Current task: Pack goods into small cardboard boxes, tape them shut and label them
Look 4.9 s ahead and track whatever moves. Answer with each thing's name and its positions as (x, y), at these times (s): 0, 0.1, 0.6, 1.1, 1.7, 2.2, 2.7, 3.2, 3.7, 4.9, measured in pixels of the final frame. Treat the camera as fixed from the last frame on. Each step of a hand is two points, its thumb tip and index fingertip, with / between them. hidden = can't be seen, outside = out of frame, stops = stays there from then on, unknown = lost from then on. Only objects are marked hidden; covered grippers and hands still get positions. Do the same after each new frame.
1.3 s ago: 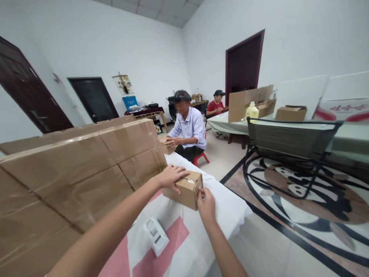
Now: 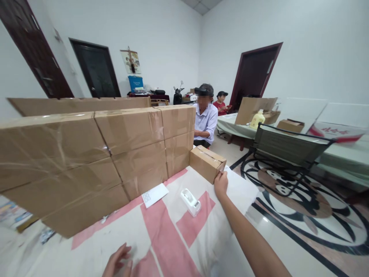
small cardboard box: (206, 163) (206, 163) (208, 163) (210, 162) (207, 161) (205, 156) (203, 153) stops
long cardboard box: hidden hidden hidden hidden hidden hidden outside outside (8, 177) outside
right hand: (220, 173)/(218, 173) (219, 174)/(217, 174) (220, 175)/(217, 176) (219, 174)/(216, 175) (218, 173)/(216, 174) (213, 164)/(211, 165) (178, 165)/(178, 163) outside outside outside

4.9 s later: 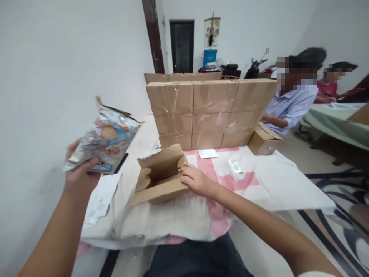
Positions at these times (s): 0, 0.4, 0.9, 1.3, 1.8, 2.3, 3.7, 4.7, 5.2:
long cardboard box: (160, 178) (172, 189) (169, 185) (169, 180) (171, 180) (168, 177) (174, 173) stops
right hand: (184, 178)/(180, 182) (195, 192)/(192, 196) (191, 199)/(190, 189) (189, 192)/(185, 180) (190, 180)/(189, 159) (187, 180)/(183, 174) (245, 166)/(240, 171) (235, 167)/(236, 169) (236, 165)/(238, 167)

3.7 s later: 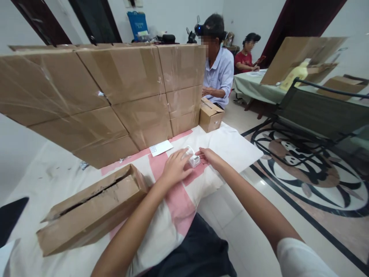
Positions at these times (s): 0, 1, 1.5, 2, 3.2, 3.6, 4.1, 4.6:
left hand: (191, 171)/(191, 159) (195, 165)/(190, 146) (195, 166)/(191, 146) (194, 165)/(191, 146) (194, 166)/(191, 146) stops
right hand: (198, 149)/(195, 156) (191, 153)/(193, 154) (190, 151)/(193, 152) (197, 156)/(200, 163) (194, 156)/(194, 158) stops

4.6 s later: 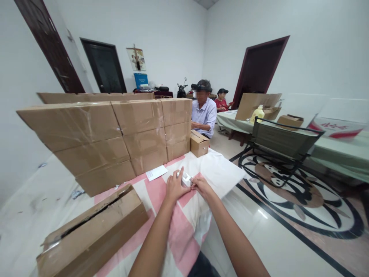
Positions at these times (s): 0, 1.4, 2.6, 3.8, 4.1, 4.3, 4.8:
left hand: (190, 186)/(182, 167) (190, 187)/(182, 166) (183, 191)/(184, 189) (48, 242)/(47, 256) (61, 241)/(53, 256) (67, 240)/(58, 248) (66, 238)/(63, 246)
right hand: (190, 176)/(188, 177) (189, 177)/(188, 178) (185, 194)/(188, 201) (118, 211)/(113, 199) stops

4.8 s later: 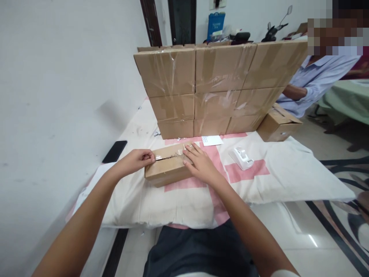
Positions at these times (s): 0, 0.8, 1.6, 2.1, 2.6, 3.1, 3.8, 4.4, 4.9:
white label sheet: (212, 141) (212, 141) (212, 141) (212, 141) (212, 140) (221, 144) (226, 155) (228, 149) (235, 138)
left hand: (155, 160)/(153, 163) (154, 163)/(149, 159) (156, 162)/(155, 158) (156, 156)/(152, 160) (158, 153)/(156, 158) (156, 154)/(153, 154) (218, 153)/(214, 150) (215, 136)/(220, 132) (222, 144)/(227, 135)
right hand: (184, 161)/(182, 151) (184, 161)/(181, 151) (184, 162)/(181, 152) (206, 149)/(208, 137) (222, 141)/(220, 140) (232, 150)/(229, 147) (239, 159)/(254, 150) (223, 153)/(221, 156) (227, 144)/(222, 147)

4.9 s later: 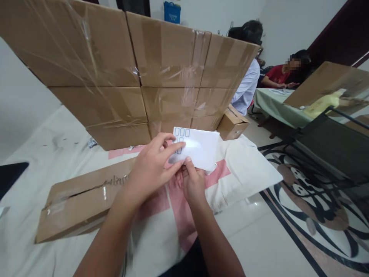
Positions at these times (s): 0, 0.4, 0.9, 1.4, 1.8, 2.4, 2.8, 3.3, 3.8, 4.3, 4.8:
white label sheet: (196, 148) (192, 152) (186, 153) (180, 163) stops
small white label sticker: (179, 151) (175, 153) (169, 155) (167, 163) (176, 171) (169, 169) (167, 169) (163, 170) (159, 170) (156, 176) (155, 175)
left hand: (180, 159)/(185, 146) (175, 156)/(183, 152) (167, 149)/(167, 155) (167, 152)/(158, 162) (180, 164)/(167, 170) (171, 163)/(161, 167) (162, 159)/(158, 159) (161, 158)/(157, 159) (160, 157)/(156, 160) (161, 157)/(156, 162) (161, 159)/(158, 158)
right hand: (186, 157)/(182, 161) (185, 156)/(180, 173) (180, 158)/(178, 170) (163, 171)/(163, 171) (173, 174)/(172, 166) (188, 168)/(183, 164) (172, 180)/(164, 174) (167, 181)/(159, 178) (162, 180)/(156, 177) (161, 182)/(155, 181) (160, 181)/(154, 180)

